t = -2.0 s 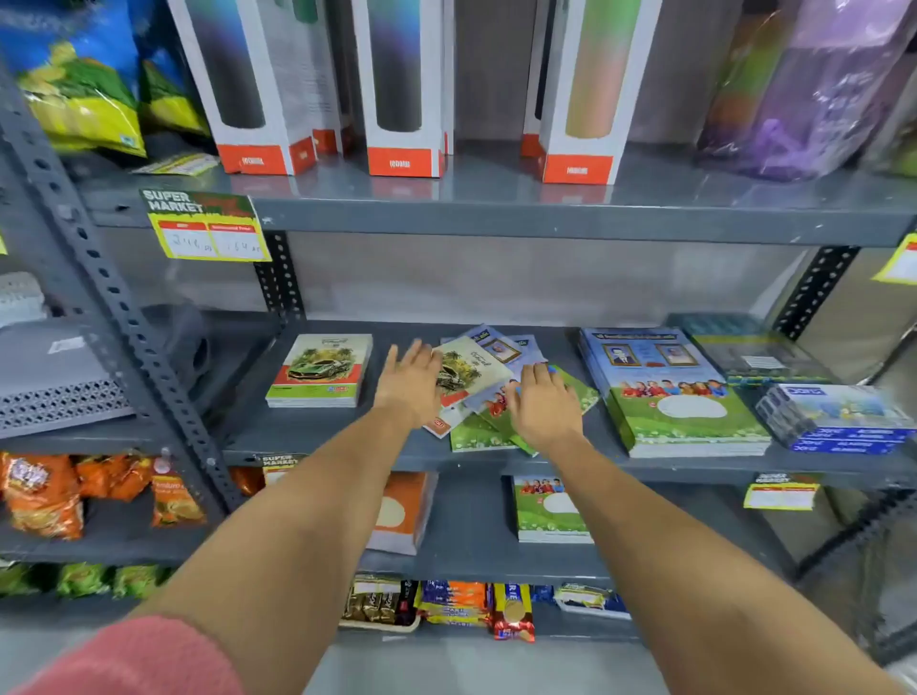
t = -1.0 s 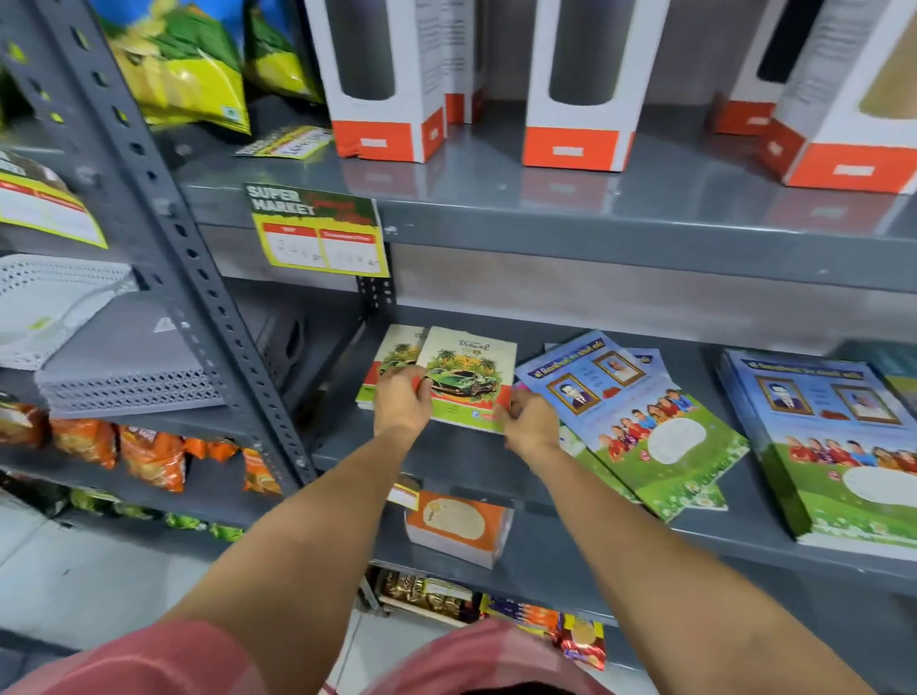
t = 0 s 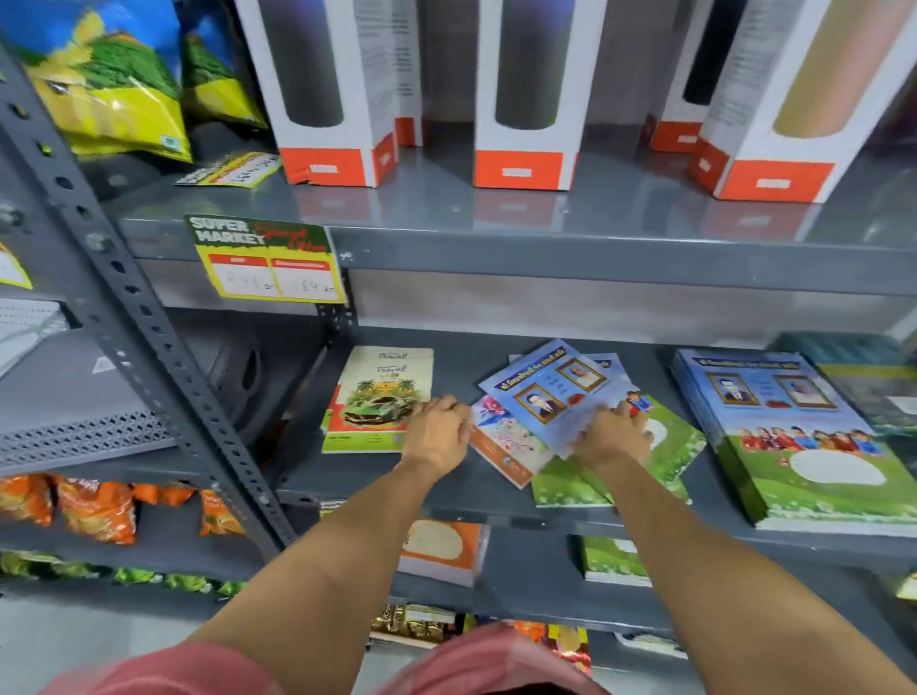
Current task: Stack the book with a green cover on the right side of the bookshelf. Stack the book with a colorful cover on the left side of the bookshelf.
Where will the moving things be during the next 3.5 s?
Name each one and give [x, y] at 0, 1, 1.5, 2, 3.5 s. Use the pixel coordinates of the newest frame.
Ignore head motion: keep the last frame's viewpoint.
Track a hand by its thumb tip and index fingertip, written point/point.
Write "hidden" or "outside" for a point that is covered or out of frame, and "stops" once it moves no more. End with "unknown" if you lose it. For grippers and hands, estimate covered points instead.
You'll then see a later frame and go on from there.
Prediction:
green and blue notebook: [590, 416] [679, 418] [819, 448] [827, 448] [754, 437]
notebook with colorful bird cover: [513, 436] [513, 436] [513, 436] [513, 436] [430, 391]
left hand: [465, 416]/[467, 410] [634, 393]/[620, 395] [754, 431]/[737, 435] [729, 423]/[712, 420] [395, 406]/[386, 408]
right hand: [576, 434]/[601, 419] [764, 428]/[788, 432] outside [907, 466]/outside [451, 402]/[468, 391]

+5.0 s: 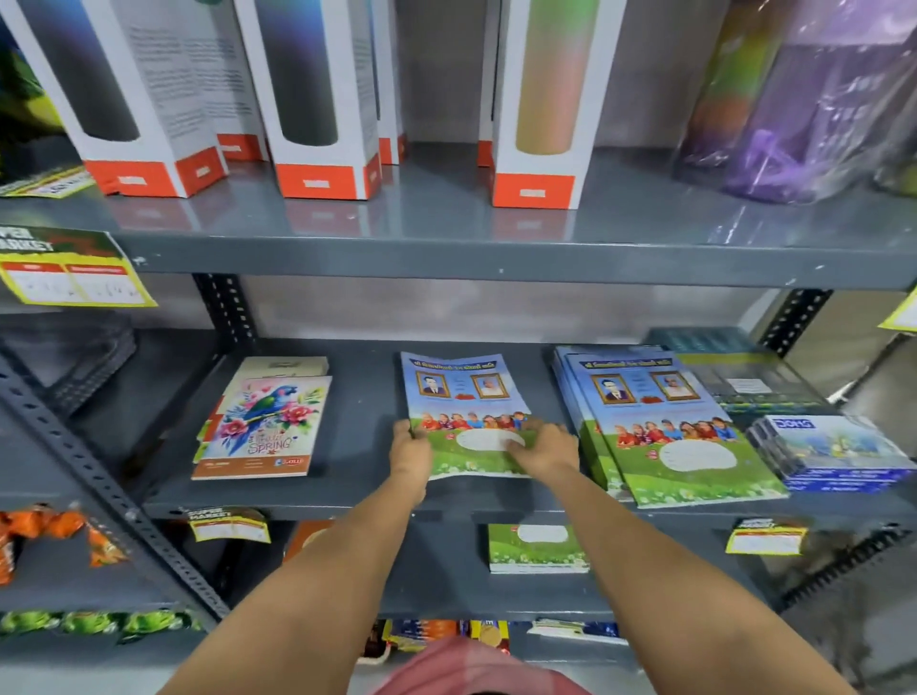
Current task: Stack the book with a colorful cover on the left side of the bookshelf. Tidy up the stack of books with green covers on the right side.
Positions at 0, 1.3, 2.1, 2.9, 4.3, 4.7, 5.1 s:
green and blue notebook: [467, 414] [649, 441] [632, 438] [625, 414] [618, 415] [612, 416] [621, 414]
stack of green and blue notebooks: [648, 433] [648, 433] [643, 443] [635, 424] [618, 424] [610, 424] [619, 423]
left hand: [418, 430]/[420, 426] [603, 427]/[585, 427] [661, 538]/[592, 429] [634, 444]/[575, 411] [595, 428]/[557, 419] [575, 409]/[560, 409] [554, 411]/[528, 395]
right hand: [502, 437]/[523, 427] [729, 421]/[733, 452] [724, 547]/[699, 426] [695, 459]/[705, 420] [719, 411]/[682, 421] [707, 405]/[693, 416] [669, 411]/[685, 395]

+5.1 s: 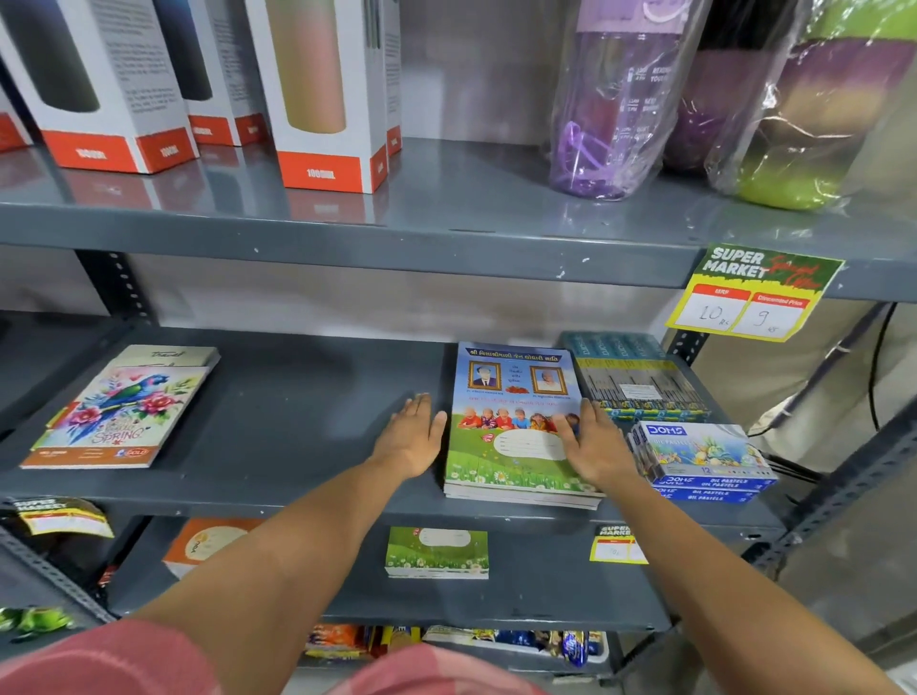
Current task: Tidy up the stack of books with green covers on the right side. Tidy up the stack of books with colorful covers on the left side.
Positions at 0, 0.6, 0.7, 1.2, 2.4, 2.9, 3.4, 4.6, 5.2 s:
notebook with colorful bird cover: [119, 414] [119, 414] [119, 414] [125, 417] [135, 379] [139, 376] [125, 374] [234, 387] [233, 385]
stack of small car-cover notebooks: [140, 387] [140, 387] [140, 387] [136, 383] [144, 388] [147, 387] [133, 385] [237, 397] [234, 396]
left hand: [438, 410]/[422, 392] [275, 405]/[265, 370] [232, 402]/[224, 367] [85, 377]/[68, 384] [96, 431]/[102, 390] [91, 437]/[102, 385] [100, 360]/[109, 375] [183, 389]/[194, 396] [224, 395]/[227, 375]
right hand: [556, 416]/[581, 400] [385, 405]/[414, 379] [337, 406]/[370, 380] [181, 385]/[215, 402] [147, 432]/[174, 374] [138, 438]/[171, 381] [187, 349]/[192, 387] [272, 396]/[277, 404] [345, 402]/[352, 424]

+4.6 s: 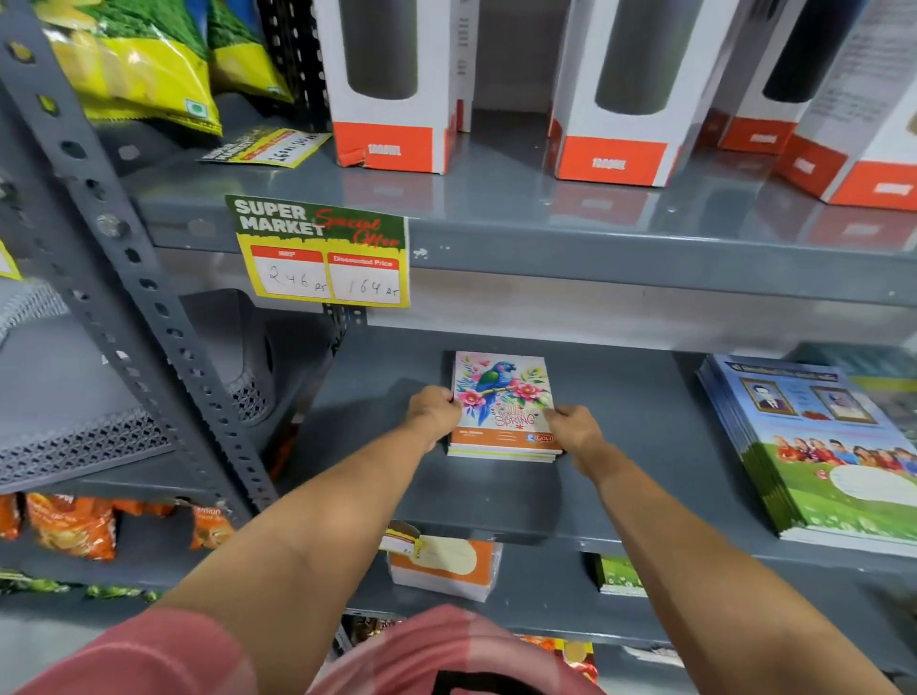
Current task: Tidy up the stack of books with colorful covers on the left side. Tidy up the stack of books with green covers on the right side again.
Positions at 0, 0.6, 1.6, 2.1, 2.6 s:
green and blue notebook: [831, 450] [831, 450] [787, 441] [779, 443] [680, 428]
notebook with colorful bird cover: [503, 401] [527, 403] stops
stack of green and blue notebooks: [820, 459] [820, 459] [773, 449] [765, 450] [669, 436]
stack of small car-cover notebooks: [503, 411] [526, 414] stops
left hand: [459, 402]/[460, 409] [526, 415]/[511, 390] [786, 460]/[771, 459] [774, 459]/[749, 452] [662, 446]/[646, 444]
right hand: [548, 413]/[543, 420] [649, 427]/[649, 449] outside/[912, 497] [911, 470]/outside [787, 449]/[781, 481]

